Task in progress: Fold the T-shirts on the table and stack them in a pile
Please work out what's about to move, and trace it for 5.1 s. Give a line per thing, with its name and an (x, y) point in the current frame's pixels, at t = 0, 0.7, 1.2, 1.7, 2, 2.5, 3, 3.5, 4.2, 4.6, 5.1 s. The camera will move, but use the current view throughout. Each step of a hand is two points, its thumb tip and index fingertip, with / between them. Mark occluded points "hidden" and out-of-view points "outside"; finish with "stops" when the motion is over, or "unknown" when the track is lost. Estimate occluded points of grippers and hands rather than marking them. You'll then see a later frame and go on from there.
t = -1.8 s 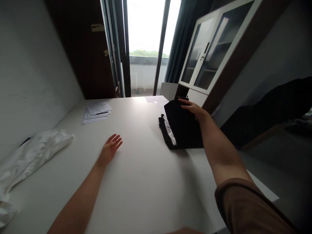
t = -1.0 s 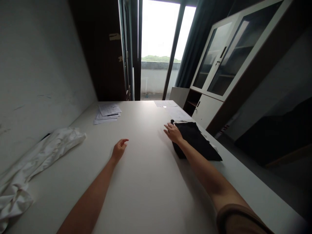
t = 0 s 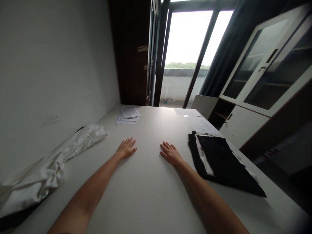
white T-shirt: (51, 168) (47, 170) (58, 169) (117, 161) (126, 159) (132, 158) (139, 158) (143, 165) (163, 196) (161, 195) (165, 198)
crumpled black T-shirt: (17, 220) (17, 220) (17, 220) (17, 220) (17, 220) (17, 220) (17, 220) (17, 220) (17, 220) (83, 165) (91, 171)
left hand: (136, 149)/(135, 141) (88, 148)/(87, 146) (117, 136)/(115, 139) (153, 149)/(153, 150) (125, 144)/(125, 145) (99, 150)/(101, 152) (115, 154)/(116, 151) (156, 180)/(155, 183) (132, 156)/(134, 157) (119, 146)/(119, 144) (157, 142)/(153, 136)
right hand: (160, 153)/(160, 145) (158, 154)/(155, 152) (155, 153)/(152, 153) (168, 142)/(161, 142) (166, 143)/(166, 140) (179, 141)/(180, 139) (182, 139)/(184, 134) (174, 143)/(175, 137) (185, 144)/(184, 139) (181, 140)/(181, 140) (172, 148)/(171, 138)

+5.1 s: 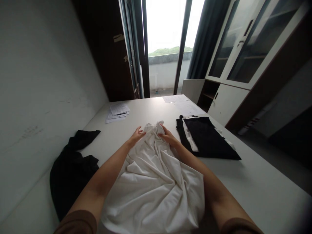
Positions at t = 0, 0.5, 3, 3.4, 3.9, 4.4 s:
white T-shirt: (154, 179) (153, 182) (148, 174) (144, 168) (143, 165) (147, 167)
left hand: (146, 132)/(142, 128) (149, 135)/(150, 135) (106, 134)/(104, 135) (101, 118)/(99, 118) (133, 137)/(131, 131) (138, 145)/(137, 137)

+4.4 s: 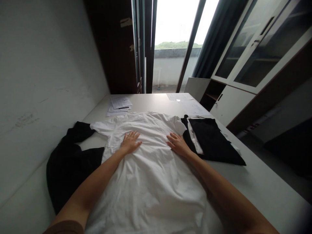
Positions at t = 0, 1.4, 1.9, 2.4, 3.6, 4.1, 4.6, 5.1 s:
white T-shirt: (149, 166) (145, 167) (146, 170) (147, 172) (146, 166) (144, 168) (141, 170) (143, 165)
left hand: (141, 142)/(140, 134) (162, 194)/(170, 176) (159, 183)/(166, 171) (144, 154)/(146, 147) stops
right hand: (169, 142)/(167, 137) (177, 125)/(181, 122) (170, 125)/(173, 124) unknown

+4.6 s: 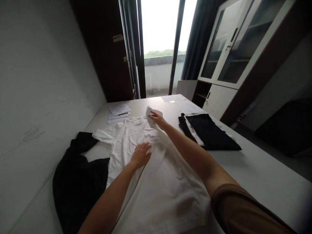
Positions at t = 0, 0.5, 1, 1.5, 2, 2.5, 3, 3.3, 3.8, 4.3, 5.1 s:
white T-shirt: (151, 169) (152, 164) (153, 172) (150, 173) (149, 175) (150, 173) (150, 171) (147, 171) (146, 168) (143, 166) (142, 166)
left hand: (150, 154)/(152, 147) (151, 154)/(153, 147) (151, 155)/(153, 148) (157, 155)/(161, 149) (159, 154)/(161, 147) (146, 129)/(139, 126) (137, 118)/(137, 118) (130, 118)/(130, 118) (126, 129)/(124, 128) (181, 188)/(184, 174) (198, 227)/(206, 219)

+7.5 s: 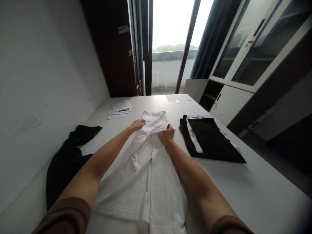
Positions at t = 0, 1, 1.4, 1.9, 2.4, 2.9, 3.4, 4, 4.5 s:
white T-shirt: (149, 166) (149, 165) (148, 166) (148, 165) (150, 167) (155, 170) (155, 167) (156, 163) (157, 164)
left hand: (147, 123)/(147, 123) (125, 165)/(123, 160) (120, 166)/(120, 165) (116, 171)/(116, 174) (121, 181)/(117, 184) (147, 179)/(138, 183) (166, 191)/(160, 194) (167, 192)/(170, 180) (169, 197)/(169, 193)
right hand: (166, 126)/(164, 125) (154, 119)/(157, 117) (152, 118)/(152, 116) (149, 110)/(146, 106) (149, 124)/(148, 122) (149, 130)/(152, 129) (157, 128)/(156, 125) (169, 108)/(166, 107) (170, 121)/(169, 120)

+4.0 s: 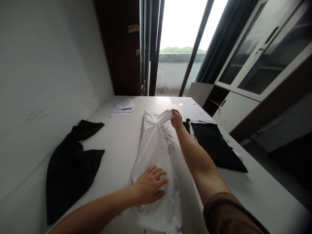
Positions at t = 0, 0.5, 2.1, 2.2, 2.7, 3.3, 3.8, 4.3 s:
left hand: (167, 194)/(169, 182) (168, 199)/(168, 195) (168, 207)/(166, 203) (170, 211)/(165, 203) (171, 203)/(166, 198) (170, 203)/(166, 198) (170, 207)/(169, 200) (171, 215)/(178, 198)
right hand: (173, 110)/(170, 109) (173, 123)/(172, 122) (156, 112)/(155, 108) (155, 114)/(154, 111) (159, 125)/(162, 126) (165, 124)/(167, 123) (153, 126)/(155, 122) (140, 130)/(140, 125)

